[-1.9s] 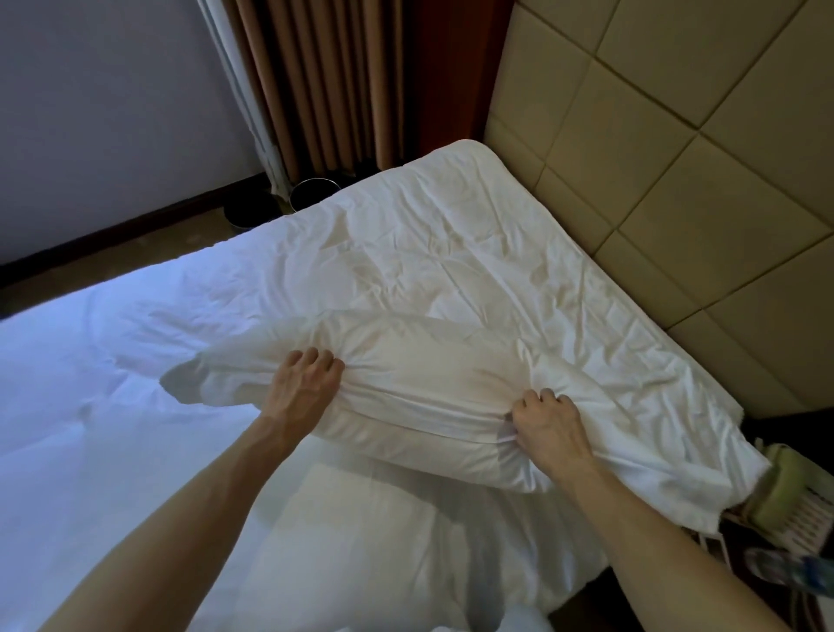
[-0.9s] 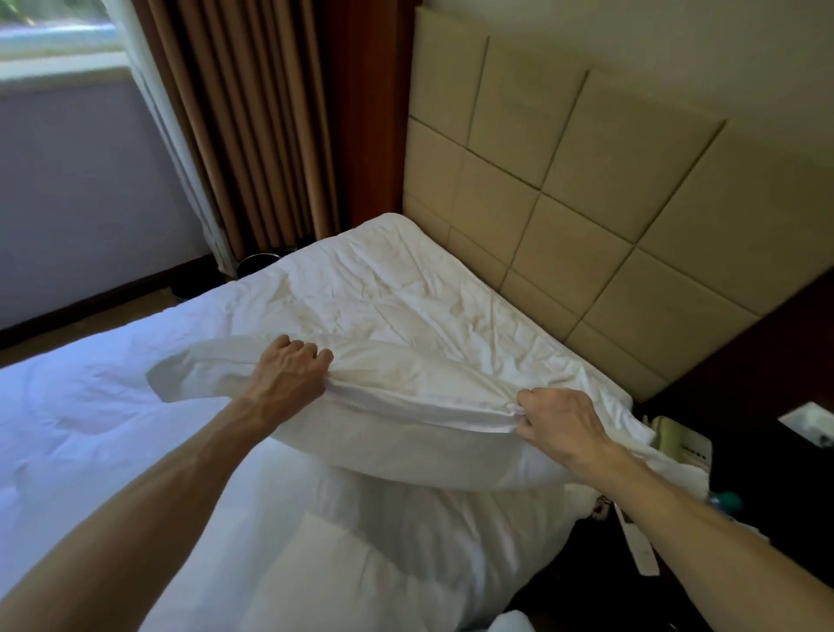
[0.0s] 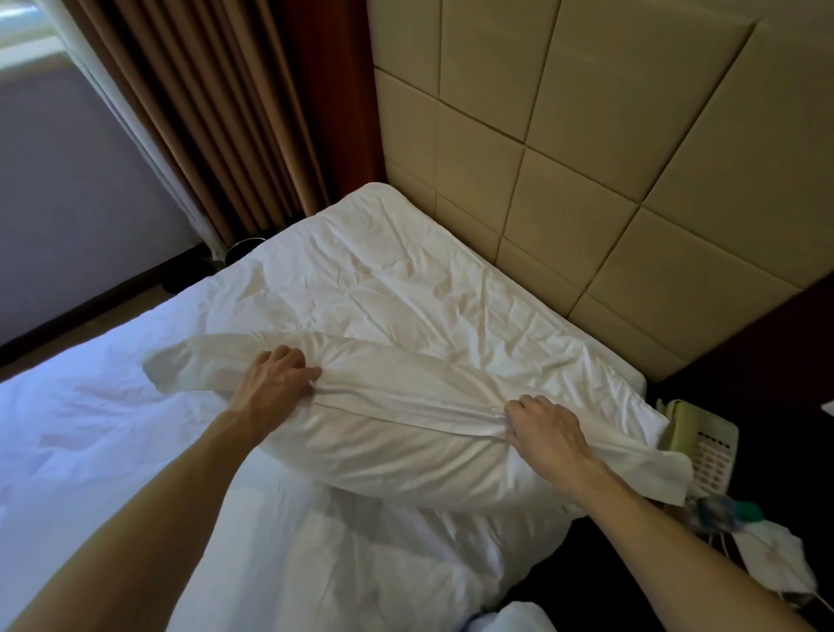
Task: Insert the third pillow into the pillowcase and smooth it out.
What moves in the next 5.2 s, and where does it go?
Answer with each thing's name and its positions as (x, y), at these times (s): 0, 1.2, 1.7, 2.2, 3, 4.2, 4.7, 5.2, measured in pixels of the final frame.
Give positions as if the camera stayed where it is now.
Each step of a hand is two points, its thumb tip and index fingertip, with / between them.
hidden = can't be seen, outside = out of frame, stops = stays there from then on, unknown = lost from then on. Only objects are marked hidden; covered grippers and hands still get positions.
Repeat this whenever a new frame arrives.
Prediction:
white pillow in flanged pillowcase: (404, 424) (445, 452) (584, 375) (643, 280) (619, 285) (689, 305) (654, 307) (671, 306)
left hand: (303, 396)/(311, 379) (296, 410)/(305, 401) (445, 265)/(448, 259) (556, 191)/(568, 188) (561, 236)/(569, 230) (612, 208)/(619, 207) (586, 238)/(588, 237) (657, 269)/(666, 268)
right hand: (518, 434)/(522, 435) (591, 408)/(583, 409) (768, 324)/(771, 319) (826, 296)/(810, 286) (769, 349)/(762, 325) outside (818, 346)/(806, 334) (745, 328)/(759, 329)

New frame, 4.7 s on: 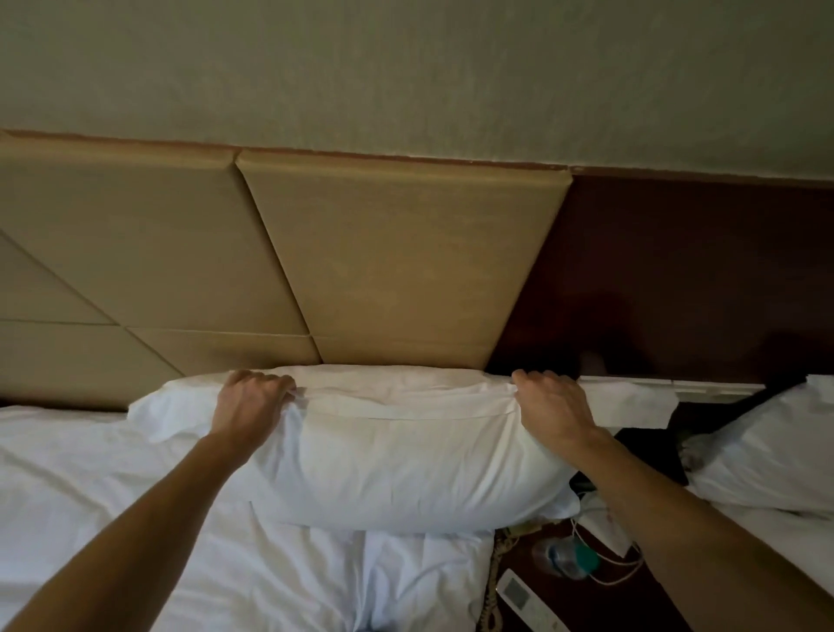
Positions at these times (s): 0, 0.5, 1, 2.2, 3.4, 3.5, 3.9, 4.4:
white pillow in flanged pillowcase: (397, 450) (409, 450) (401, 459) (365, 454) (401, 453) (400, 453) (389, 446) (430, 458)
left hand: (283, 401)/(283, 400) (371, 419)/(380, 398) (309, 444)/(293, 400) (154, 424)/(149, 440) (295, 428)/(288, 402) (330, 414)/(328, 393) (516, 426)/(515, 390) (522, 399)/(539, 392)
right hand: (538, 401)/(524, 390) (481, 431)/(491, 420) (411, 446)/(424, 447) (292, 426)/(278, 422) (375, 430)/(377, 433) (412, 417)/(403, 417) (554, 417)/(541, 390) (653, 418)/(654, 419)

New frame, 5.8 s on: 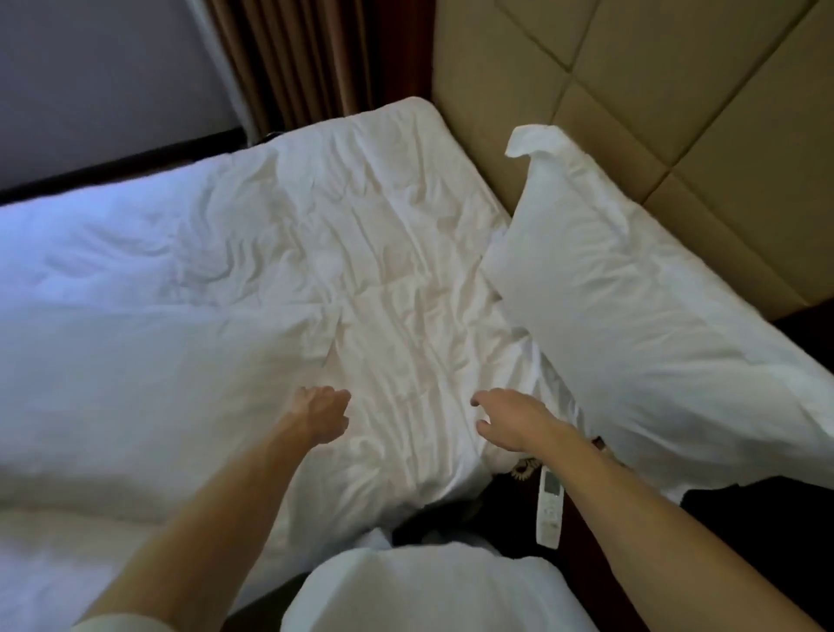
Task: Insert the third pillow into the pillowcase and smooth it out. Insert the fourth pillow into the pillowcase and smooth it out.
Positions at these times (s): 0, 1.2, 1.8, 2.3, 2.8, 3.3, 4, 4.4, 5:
white pillow in flanged pillowcase: (137, 404) (137, 404) (113, 390) (121, 398) (108, 404) (92, 429) (51, 497) (53, 506) (111, 477)
left hand: (345, 413)/(341, 401) outside (95, 426)/(96, 428) (142, 390)/(140, 371) (125, 371)/(122, 369) (34, 422)/(49, 381) outside outside outside
right hand: (481, 417)/(475, 397) (198, 537)/(204, 521) (199, 360)/(205, 350) (212, 351)/(229, 341) (181, 336)/(190, 333) (132, 437)/(116, 433) outside/(6, 441) outside (17, 491)/outside

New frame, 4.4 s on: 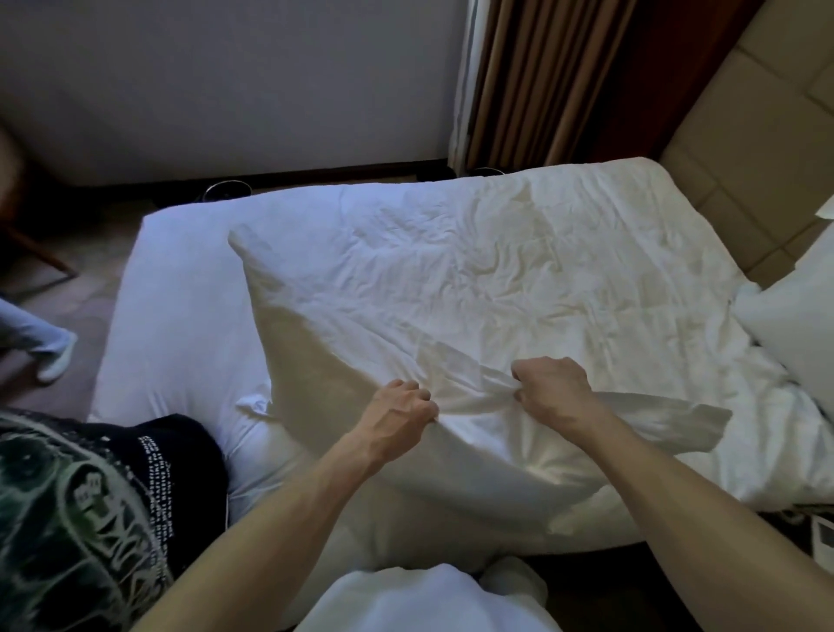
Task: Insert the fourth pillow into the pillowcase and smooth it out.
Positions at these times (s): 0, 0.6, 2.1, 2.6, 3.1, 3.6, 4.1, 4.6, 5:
white pillow in flanged pillowcase: (437, 417) (521, 403) (520, 343) (520, 343) (517, 343) (534, 351) (530, 395) (545, 414) (547, 439)
left hand: (426, 419)/(427, 420) (470, 329)/(470, 322) (416, 318)/(406, 322) (468, 289)/(464, 268) (473, 297)/(464, 284) (450, 327)/(458, 325) (438, 391)/(434, 392) (357, 319)/(354, 330) (303, 332)/(302, 301)
right hand: (522, 382)/(526, 383) (645, 370)/(653, 367) (538, 341)/(540, 330) (520, 289)/(527, 281) (513, 297)/(511, 300) (512, 319)/(514, 325) (485, 353)/(493, 348) (493, 377)/(491, 367) (482, 382)/(481, 374)

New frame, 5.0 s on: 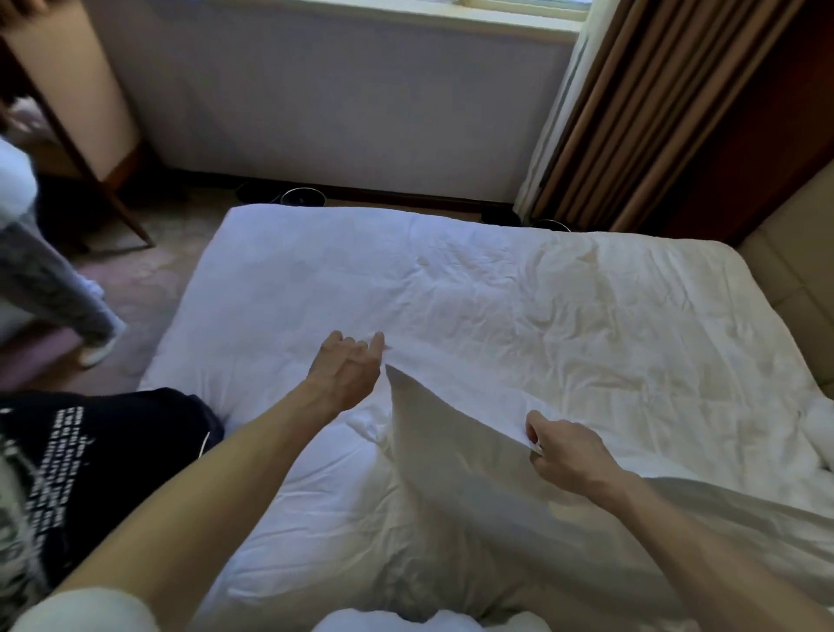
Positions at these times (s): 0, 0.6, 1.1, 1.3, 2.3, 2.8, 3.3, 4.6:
white pillow in flanged pillowcase: (599, 528) (598, 527) (557, 515) (544, 506) (539, 500) (544, 493) (534, 504) (546, 493)
left hand: (371, 357)/(376, 326) (490, 420)/(487, 391) (482, 463)/(475, 459) (493, 447)/(484, 446) (637, 544)/(648, 533) (617, 512)/(641, 519) (640, 550)/(629, 516) (450, 390)/(448, 390)
right hand: (539, 449)/(539, 440) (543, 466)/(550, 457) (642, 557)/(661, 519) (652, 554)/(670, 524) outside outside (688, 557)/(687, 534) (647, 514)/(648, 496)

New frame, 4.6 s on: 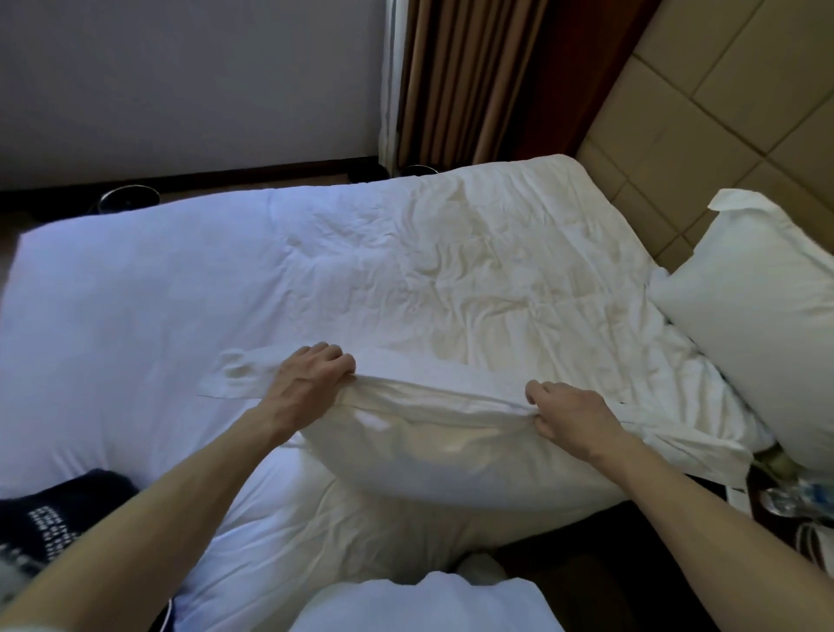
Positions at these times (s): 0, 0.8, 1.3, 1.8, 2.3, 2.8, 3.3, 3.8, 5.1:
white pillow in flanged pillowcase: (463, 437) (490, 423) (547, 373) (612, 273) (577, 248) (561, 223) (614, 156) (665, 143) (637, 130)
left hand: (345, 374)/(343, 375) (331, 389)/(345, 382) (387, 309)/(393, 314) (479, 186)/(486, 186) (496, 187)/(500, 186) (497, 163)/(497, 170) (541, 85)/(540, 87) (606, 49)/(605, 51) (632, 76)/(633, 76)
right hand: (547, 420)/(544, 405) (600, 415)/(599, 405) (640, 333)/(658, 330) (717, 264)/(734, 261) (682, 261)/(683, 261) (677, 231)/(669, 231) (703, 171)/(695, 171) (743, 163)/(734, 166) (734, 152)/(732, 152)

